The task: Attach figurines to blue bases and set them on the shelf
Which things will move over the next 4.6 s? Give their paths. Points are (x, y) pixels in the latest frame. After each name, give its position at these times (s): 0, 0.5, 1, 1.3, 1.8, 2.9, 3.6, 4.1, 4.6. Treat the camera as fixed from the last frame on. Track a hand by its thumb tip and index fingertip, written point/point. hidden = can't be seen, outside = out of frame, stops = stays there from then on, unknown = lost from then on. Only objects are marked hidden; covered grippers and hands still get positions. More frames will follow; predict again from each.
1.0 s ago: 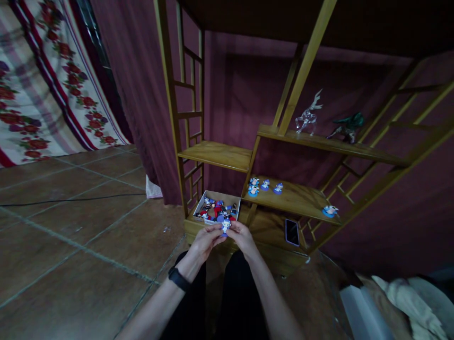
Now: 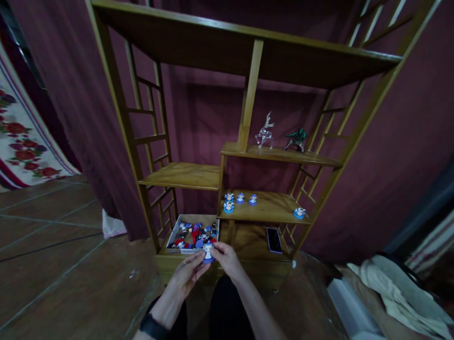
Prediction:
white and purple figurine on a blue base: (208, 252) (209, 252) (210, 251) (209, 249) (206, 251) (199, 252) (197, 252) (197, 254) (203, 254)
left hand: (205, 257)/(205, 252) (206, 257)/(206, 253) (207, 256)/(206, 252) (206, 256)/(207, 252) (206, 259)/(203, 252) (201, 261)/(201, 254) (201, 261)/(204, 253) (200, 261)/(199, 251) (201, 265)/(203, 250)
right hand: (209, 251)/(207, 247) (207, 255)/(207, 244) (209, 254)/(207, 248) (214, 250)/(211, 248) (210, 251)/(209, 249) (205, 254)/(203, 251) (206, 257)/(201, 253) stops

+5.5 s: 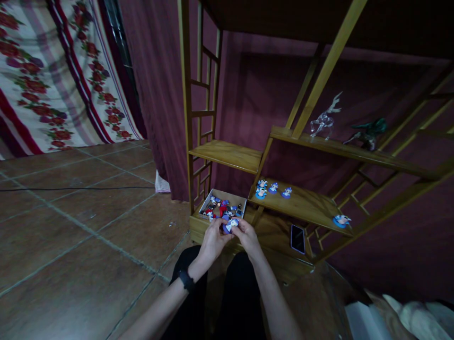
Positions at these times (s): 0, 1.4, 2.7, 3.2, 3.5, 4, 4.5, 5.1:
white and purple figurine on a blue base: (231, 225) (230, 218) (230, 217) (270, 200) (281, 193) (274, 196) stops
left hand: (233, 235)/(229, 226) (227, 226)/(221, 219) (228, 222)/(222, 216) (225, 230)/(224, 222) (214, 235)/(215, 227) (211, 237)/(211, 229) (206, 240)/(207, 232) (204, 245)/(205, 236)
right hand: (232, 227)/(231, 218) (234, 221)/(232, 212) (232, 219)/(233, 210) (271, 201)/(271, 194) (281, 193)/(281, 188) (273, 202)/(277, 191) stops

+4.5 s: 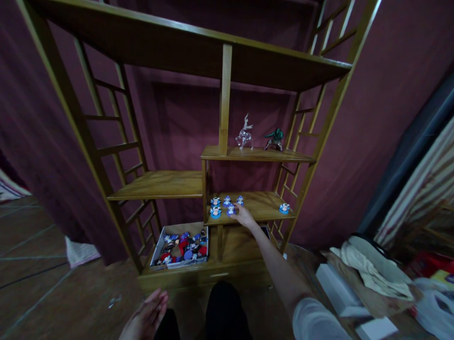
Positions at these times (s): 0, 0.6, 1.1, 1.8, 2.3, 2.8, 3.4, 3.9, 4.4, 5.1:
left hand: (160, 305)/(160, 292) (158, 314)/(158, 300) (155, 322)/(155, 305) (146, 339)/(145, 318) unknown

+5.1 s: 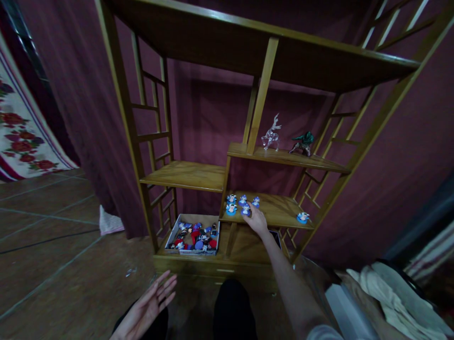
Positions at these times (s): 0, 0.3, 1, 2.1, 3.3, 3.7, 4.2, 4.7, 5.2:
left hand: (156, 285)/(169, 272) (157, 284)/(171, 272) (156, 286)/(169, 272) (163, 298)/(163, 287) (169, 280)/(180, 270) (167, 282)/(174, 271) (176, 247)/(174, 242) (177, 235)/(176, 230) (173, 233)/(173, 229)
right hand: (245, 215)/(247, 203) (245, 216)/(248, 203) (244, 216)/(249, 204) (244, 216)/(248, 204) (249, 217)/(254, 205) (248, 230)/(256, 218) (244, 238)/(251, 225) (204, 245)/(201, 238) (202, 247)/(200, 245)

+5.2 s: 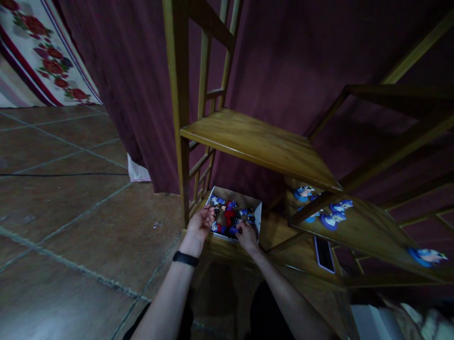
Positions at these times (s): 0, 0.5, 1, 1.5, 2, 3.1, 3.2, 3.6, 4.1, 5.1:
round blue base: (233, 230) (230, 225) (208, 211) (206, 209) (206, 211) (204, 211) (204, 211) (213, 212) (224, 224) (238, 254)
small white and purple figurine: hidden hidden hidden hidden hidden hidden (220, 215) (232, 220) (244, 233) (255, 259)
left hand: (210, 212)/(209, 206) (229, 223)/(225, 218) (206, 214)/(203, 207) (204, 213)/(202, 205) (205, 213)/(203, 205) (203, 213)/(200, 206) (204, 212)/(201, 206) (215, 217)/(212, 207) (229, 235)/(223, 225) (255, 283)/(246, 268)
right hand: (239, 233)/(236, 230) (238, 229)/(232, 227) (240, 229)/(235, 232) (229, 228)/(220, 229) (224, 226)/(221, 225) (218, 224)/(219, 216) (220, 222)/(220, 215) (231, 224)/(232, 217) (246, 235)/(244, 227) (254, 267)/(251, 253)

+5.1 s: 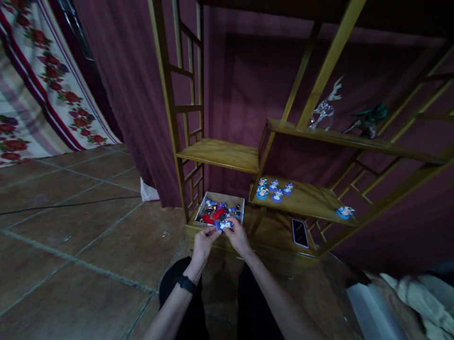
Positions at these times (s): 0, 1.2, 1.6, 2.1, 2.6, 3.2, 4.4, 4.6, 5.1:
round blue base: (219, 226) (220, 237) (222, 234) (218, 228) (212, 233) (214, 233) (220, 240) stops
small white and purple figurine: (226, 224) (228, 232) (228, 230) (228, 227) (223, 235) (226, 235) (221, 232) (222, 232) (218, 230)
left hand: (223, 232)/(219, 227) (221, 237)/(219, 237) (223, 236)/(220, 233) (222, 235)/(219, 228) (215, 240)/(214, 232) (217, 244)/(216, 234) (221, 244)/(215, 233) (221, 245)/(217, 234) (215, 241)/(215, 236)
right hand: (225, 228)/(224, 221) (229, 236)/(225, 227) (228, 234)/(223, 224) (226, 232)/(223, 223) (223, 238)/(216, 231) (224, 240)/(218, 232) (221, 235)/(215, 225) (222, 235)/(216, 226) (225, 233)/(223, 233)

